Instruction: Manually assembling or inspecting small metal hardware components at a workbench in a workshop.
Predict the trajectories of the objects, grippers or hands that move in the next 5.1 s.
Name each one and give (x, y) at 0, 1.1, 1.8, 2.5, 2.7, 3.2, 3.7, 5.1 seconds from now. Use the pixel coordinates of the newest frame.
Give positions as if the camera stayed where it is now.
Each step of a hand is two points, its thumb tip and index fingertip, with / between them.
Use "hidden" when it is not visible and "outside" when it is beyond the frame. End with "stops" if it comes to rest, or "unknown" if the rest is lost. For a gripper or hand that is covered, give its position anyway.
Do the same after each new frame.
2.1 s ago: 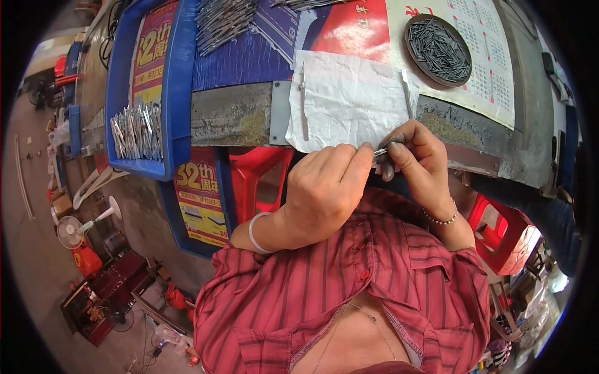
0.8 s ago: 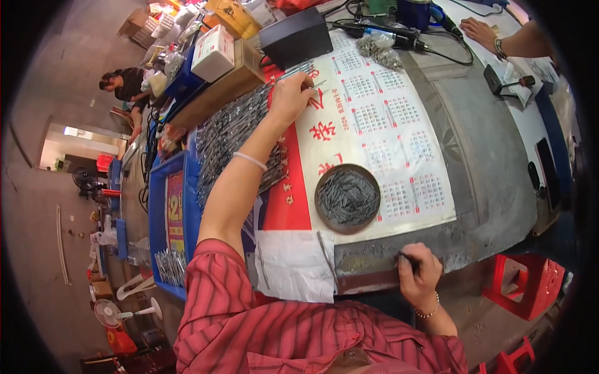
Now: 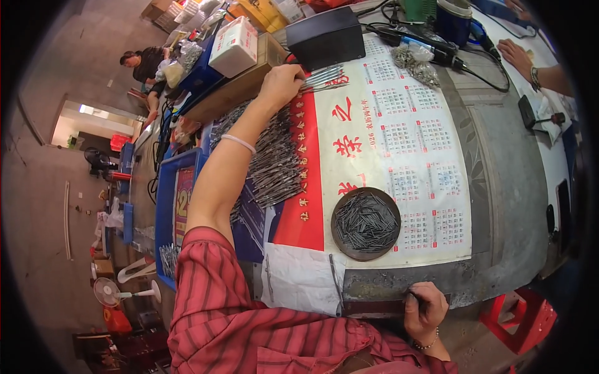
slim silver metal compass: (320, 88) (338, 83) hidden hidden hidden hidden hidden hidden
slim silver metal compass: hidden hidden hidden hidden hidden (161, 267) (277, 321) (313, 325)
left hand: (301, 80)/(300, 76) (326, 87)/(321, 83) (180, 268)/(178, 263) (193, 271)/(189, 262) (192, 273)/(189, 266) (167, 275)/(163, 267) (283, 327)/(280, 319) (310, 330)/(315, 321)
right hand: (407, 296)/(415, 291) (412, 294)/(419, 289) (440, 264)/(440, 258) (383, 250)/(383, 249) (390, 236)/(391, 233) (383, 214)/(378, 202) (385, 212)/(386, 204) (316, 320)/(323, 317)

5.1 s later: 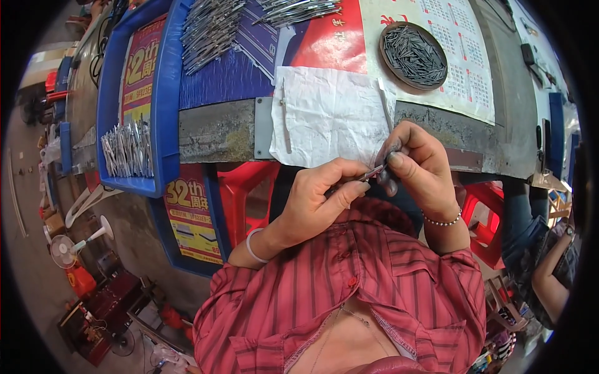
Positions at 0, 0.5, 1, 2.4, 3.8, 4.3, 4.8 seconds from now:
slim silver metal compass: (371, 174) (370, 171) (370, 175) (372, 172) (397, 155) (411, 154) (405, 153)
left hand: (359, 188)/(364, 173) (358, 184)/(362, 172) (359, 189)/(361, 175) (351, 190)/(359, 166) (374, 174)/(386, 148) (386, 171)/(401, 146) unknown
right hand: (394, 154)/(391, 155) (394, 149)/(391, 148) (389, 158)/(389, 158) (387, 163)/(387, 166) (408, 145)/(406, 153) (423, 142)/(420, 151) (419, 141)/(416, 152)

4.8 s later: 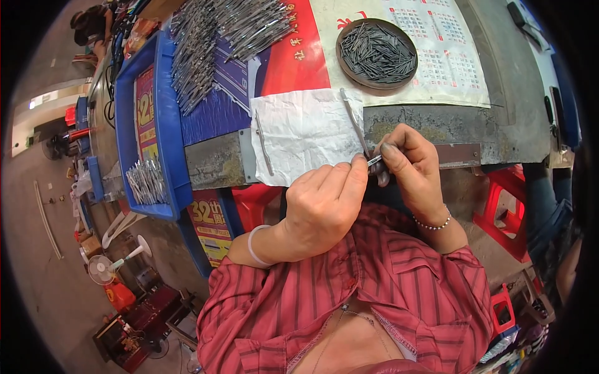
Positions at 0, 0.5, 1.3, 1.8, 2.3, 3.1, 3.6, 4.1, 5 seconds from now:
slim silver metal compass: (373, 161) (382, 139) outside hidden hidden hidden hidden hidden hidden
right hand: (385, 147)/(388, 158) (397, 127)/(395, 137) (431, 140)/(438, 136) (435, 134)/(439, 131) (450, 114)/(447, 116) outside outside (373, 76)/(364, 69) (403, 60)/(399, 49)

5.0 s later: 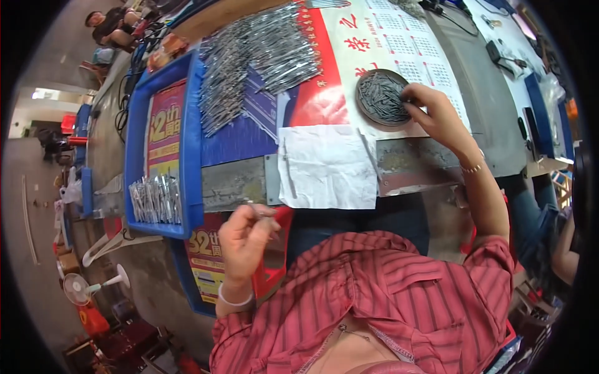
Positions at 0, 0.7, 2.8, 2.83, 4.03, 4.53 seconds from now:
slim silver metal compass: (255, 211) (341, 210) (364, 212) (364, 210) (351, 202) (163, 218)
left hand: (264, 219)/(267, 215) (343, 222)/(350, 207) (357, 225)/(358, 213) (357, 224)/(357, 211) (339, 216)/(337, 204) (168, 210)/(166, 206)
right hand: (410, 106)/(407, 97) (400, 95)/(400, 89) (378, 208)/(374, 198) (375, 203)/(372, 194) (361, 194)/(365, 196) (357, 197)/(361, 196)

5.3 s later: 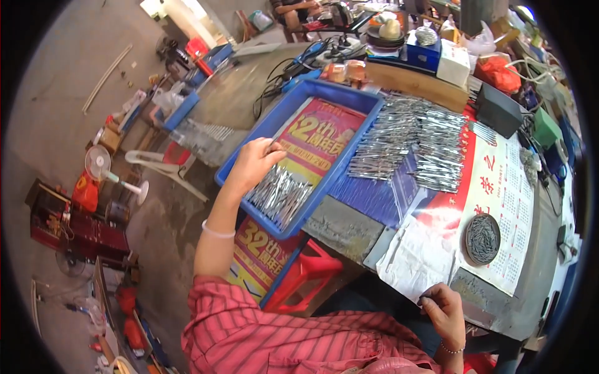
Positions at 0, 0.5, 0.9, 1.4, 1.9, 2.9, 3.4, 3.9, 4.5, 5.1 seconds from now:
slim silver metal compass: (341, 246) (404, 282) (388, 281) (374, 293) (385, 292) (395, 307) (394, 307) (393, 304) (392, 317) (401, 324)
slim silver metal compass: hidden (420, 279) (416, 289) (398, 282) (414, 284) (425, 303) (423, 303) (422, 300) stops
left hand: (283, 154)/(279, 151) (421, 290)/(429, 285) (414, 279)/(417, 278) (396, 294)/(404, 289) (407, 294)/(416, 283) (414, 310)/(421, 302) (414, 309)/(422, 300) (413, 305)/(420, 297) (407, 305)/(414, 295) (405, 305)/(414, 293)
right hand: (424, 301)/(425, 301) (397, 316)/(395, 300) (420, 320)/(420, 304) (487, 239)/(490, 231) (494, 234)/(495, 231) (448, 290)/(446, 290) (449, 287)/(446, 286) (443, 287)/(441, 287) (430, 293)/(431, 294) (434, 291)/(432, 293)

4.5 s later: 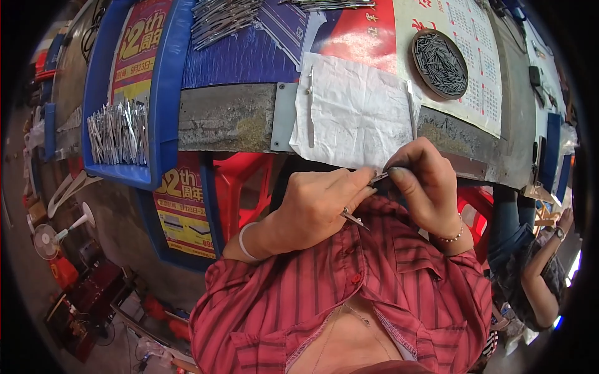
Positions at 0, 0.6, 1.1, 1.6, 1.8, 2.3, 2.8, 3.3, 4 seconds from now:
slim silver metal compass: (353, 219) (371, 222) (390, 217) (412, 211) (419, 201) (425, 75) outside outside outside
slim silver metal compass: (379, 178) (384, 173) (398, 167) (413, 160) (423, 151) outside outside outside hidden
left hand: (367, 191)/(372, 175) (365, 190)/(370, 173) (380, 184)/(388, 167) (395, 182)/(402, 159) (405, 169)/(413, 150) outside outside outside outside
right hand: (395, 168)/(398, 167) (401, 161)/(397, 163) (416, 156)/(412, 158) (427, 151)/(422, 153) (443, 141)/(432, 137) (475, 152)/(477, 148) (464, 158)/(474, 154) stops

